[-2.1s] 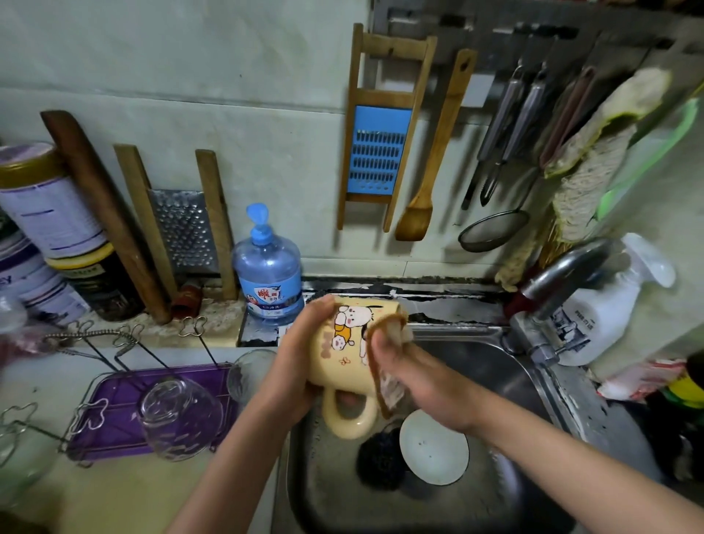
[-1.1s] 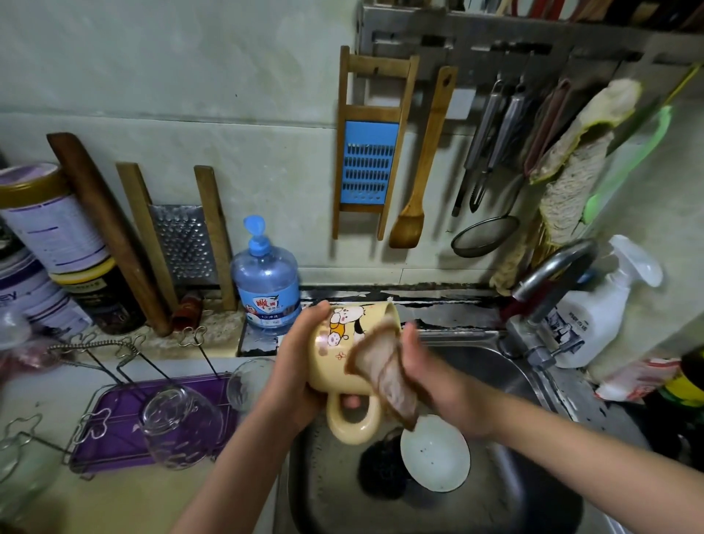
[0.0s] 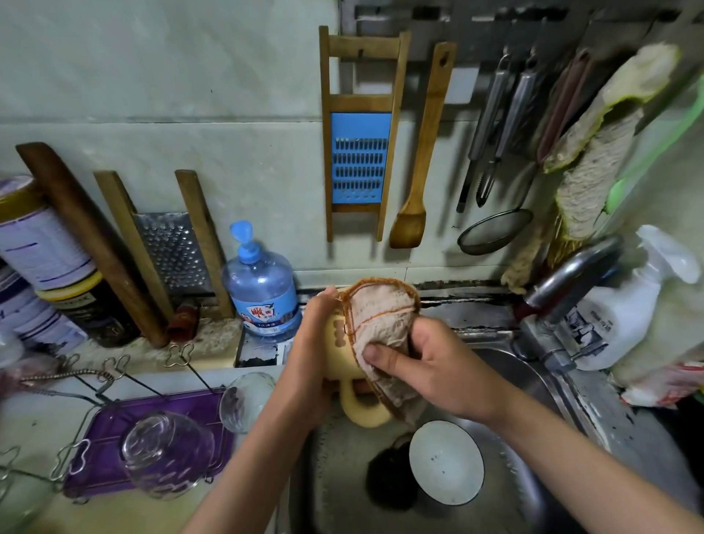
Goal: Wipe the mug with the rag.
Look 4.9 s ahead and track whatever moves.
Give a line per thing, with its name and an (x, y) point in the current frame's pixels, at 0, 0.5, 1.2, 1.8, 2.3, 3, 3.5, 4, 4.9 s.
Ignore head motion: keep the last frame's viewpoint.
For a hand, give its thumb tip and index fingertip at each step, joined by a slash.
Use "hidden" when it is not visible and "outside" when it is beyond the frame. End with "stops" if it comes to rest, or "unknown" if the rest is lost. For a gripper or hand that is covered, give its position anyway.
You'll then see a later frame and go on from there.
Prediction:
yellow cartoon mug: (347, 341) (340, 316) (344, 319) (332, 334) (341, 334) (342, 336) (339, 346) (352, 349) (354, 372)
beige rag with orange trim: (384, 336) (392, 312) (361, 343) (375, 326) (365, 369) (358, 373) (370, 372) (374, 395) (406, 374)
left hand: (340, 289)/(385, 311) (364, 325)/(330, 253) (315, 294)/(353, 298) (324, 290)/(311, 233) (343, 308)/(356, 308) (329, 320)/(347, 314) (336, 318)/(351, 318) (341, 324)/(354, 322) (357, 349)/(350, 301)
right hand: (357, 349)/(346, 335) (385, 311)/(354, 293) (330, 361)/(325, 366) (356, 308)/(333, 306) (337, 392)/(310, 367) (331, 401)/(319, 380) (338, 396)/(318, 390) (343, 416)/(330, 395) (393, 338)/(363, 323)

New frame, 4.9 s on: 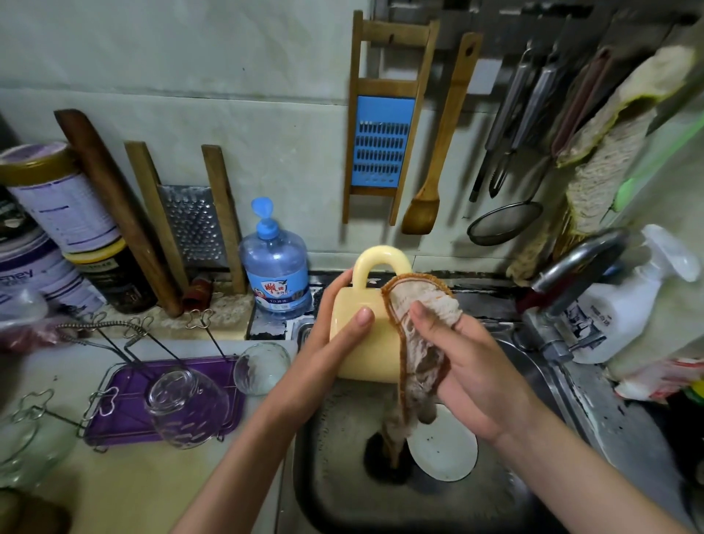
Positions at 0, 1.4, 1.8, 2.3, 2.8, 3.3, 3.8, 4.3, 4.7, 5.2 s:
yellow cartoon mug: (371, 335) (369, 316) (359, 341) (371, 319) (364, 357) (362, 362) (384, 353) (426, 366) (398, 362) (388, 362)
beige rag with orange trim: (420, 336) (384, 365) (422, 367) (414, 336) (409, 405) (434, 377) (438, 345) (467, 359) (448, 325) (409, 320)
left hand: (376, 310)/(368, 273) (365, 281)/(387, 303) (350, 288)/(379, 314) (363, 280)/(390, 298) (362, 310)/(372, 329) (353, 315)/(393, 347) (361, 314)/(405, 336) (403, 326)/(436, 338) (372, 322)/(402, 332) (381, 323)/(398, 331)
right hand: (410, 301)/(382, 289) (367, 387)/(377, 391) (430, 375)/(436, 390) (394, 383)/(380, 365) (419, 419)/(415, 423) (419, 346)/(394, 319) (447, 374)/(417, 357) (442, 351)/(432, 318) (448, 327)/(422, 299) (396, 350)/(367, 302)

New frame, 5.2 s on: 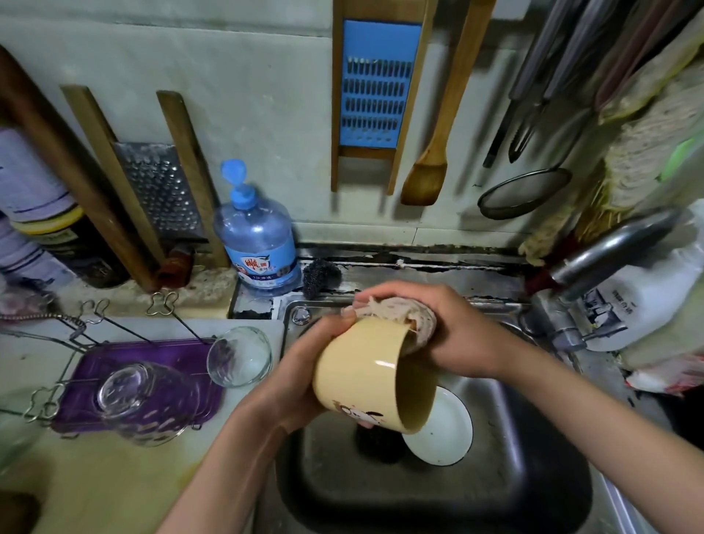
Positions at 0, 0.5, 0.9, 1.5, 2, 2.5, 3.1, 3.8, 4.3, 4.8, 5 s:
yellow cartoon mug: (372, 372) (356, 364) (373, 359) (348, 327) (346, 336) (346, 339) (343, 341) (350, 353) (346, 362) (333, 349) (348, 365)
beige rag with orange trim: (401, 317) (411, 341) (421, 328) (457, 301) (409, 341) (457, 307) (378, 336) (399, 376) (402, 408) (378, 342) (395, 443)
left hand: (365, 324)/(386, 333) (361, 333)/(373, 299) (347, 306)/(340, 258) (317, 287)/(356, 294) (320, 298)/(352, 307) (313, 300)/(344, 311) (314, 303)/(359, 315) (329, 310)/(363, 330) (334, 313)/(372, 332) (306, 309)/(352, 325) (331, 315)/(360, 342)
right hand: (384, 352)/(351, 295) (380, 360)/(379, 286) (388, 342)/(379, 290) (458, 304)/(411, 271) (405, 325)/(380, 328) (513, 248)/(430, 269) (397, 322)/(372, 295) (390, 331)/(355, 368) (356, 368)/(337, 354) (363, 317)/(339, 318) (321, 417)/(335, 373)

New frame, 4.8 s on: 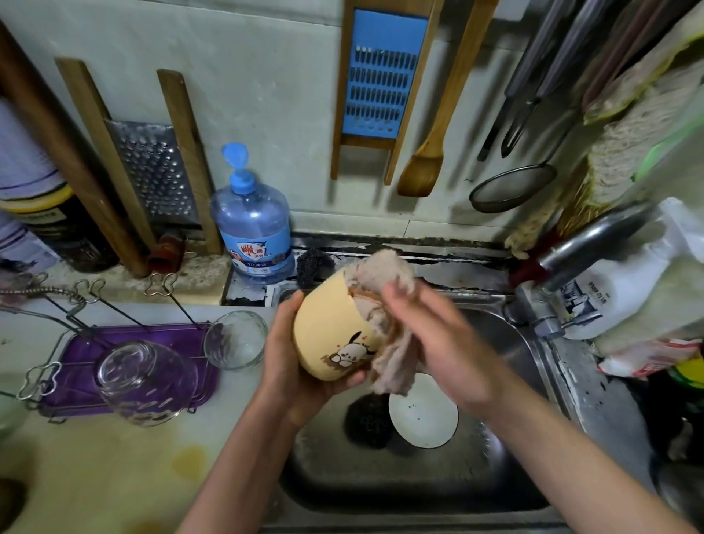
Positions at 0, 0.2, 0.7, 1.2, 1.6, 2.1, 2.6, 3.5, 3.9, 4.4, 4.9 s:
yellow cartoon mug: (337, 327) (352, 341) (338, 348) (339, 341) (328, 326) (362, 338) (316, 272) (358, 326) (354, 315) (350, 270) (365, 286)
beige rag with orange trim: (387, 314) (400, 410) (386, 384) (393, 400) (366, 352) (407, 339) (353, 263) (418, 318) (427, 333) (404, 302) (367, 363)
left hand: (311, 289)/(354, 305) (337, 294)/(364, 319) (328, 296)/(355, 326) (327, 294)/(356, 320) (312, 288)/(345, 312) (364, 344)/(369, 302) (345, 304)/(362, 312) (381, 315)/(361, 294) (373, 324)/(365, 295) (367, 260)/(351, 248) (397, 307)/(347, 257)
right hand: (375, 289)/(349, 292) (332, 384)/(341, 348) (338, 393)/(352, 343) (343, 319)/(338, 340) (300, 342)/(320, 309) (348, 302)/(366, 302) (334, 305)/(323, 271) (410, 242)/(411, 296) (447, 246)/(415, 272) (444, 272)/(394, 248) (408, 295)/(370, 280)

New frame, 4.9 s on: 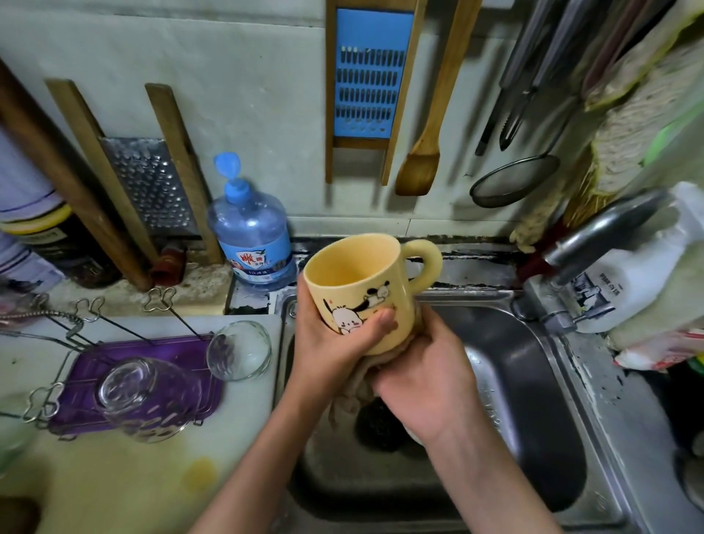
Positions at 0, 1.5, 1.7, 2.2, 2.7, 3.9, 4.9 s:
yellow cartoon mug: (361, 294) (334, 277) (349, 283) (339, 294) (351, 320) (389, 375) (349, 376)
beige rag with orange trim: (368, 372) (402, 254) (406, 277) (392, 357) (362, 270) (424, 376) (419, 419)
left hand: (395, 315)/(342, 264) (342, 256)/(363, 257) (366, 266)/(337, 255) (378, 313)/(312, 259) (387, 358)/(332, 255) (419, 434)/(375, 312) (398, 365)/(303, 354)
right hand: (408, 300)/(367, 287) (392, 249)/(400, 214) (397, 248)/(372, 252) (407, 314)/(374, 300) (377, 296)/(346, 284) (415, 271)/(406, 313) (385, 328)/(326, 341)

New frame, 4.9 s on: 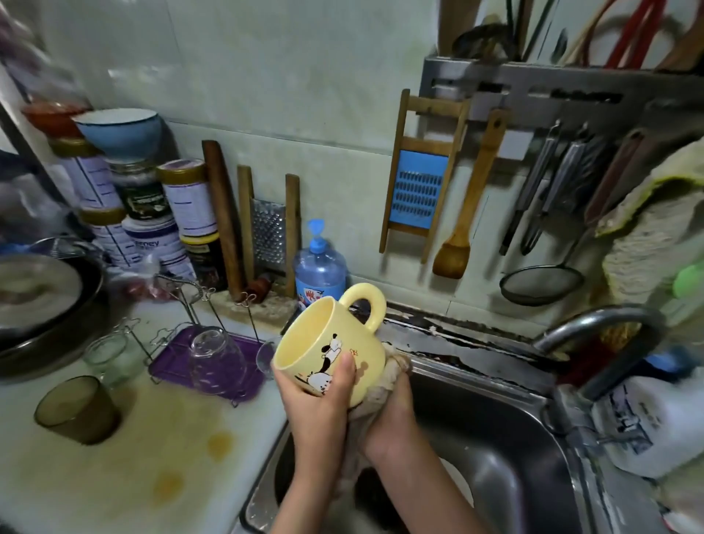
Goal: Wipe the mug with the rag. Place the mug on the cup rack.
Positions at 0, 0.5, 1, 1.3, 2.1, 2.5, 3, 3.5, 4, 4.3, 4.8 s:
yellow cartoon mug: (331, 353) (199, 342) (92, 360) (79, 382) (130, 366) (189, 335) (196, 348) (196, 351) (197, 345) (190, 350) (193, 349)
beige rag with orange trim: (371, 407) (224, 412) (116, 429) (152, 458) (140, 460) (140, 460) (140, 460) (140, 460) (140, 460) (140, 460) (154, 450)
left hand: (359, 350)/(310, 335) (186, 360)/(147, 312) (27, 364)/(40, 327) outside/(43, 349) (38, 318)/(97, 337) (112, 332)/(133, 316) (134, 337)/(150, 321) (138, 347)/(140, 316) (138, 345)/(134, 310) (104, 363)/(112, 330) (84, 428)/(47, 393)
right hand: (371, 343)/(329, 337) (232, 353)/(214, 358) (131, 395)/(126, 420) (153, 456)/(170, 454) (37, 401)/(100, 392) (119, 370)/(121, 380) (121, 379)/(123, 393) (120, 372)/(142, 395) (141, 370)/(149, 379) (153, 392)/(160, 385) (153, 458)/(179, 434)

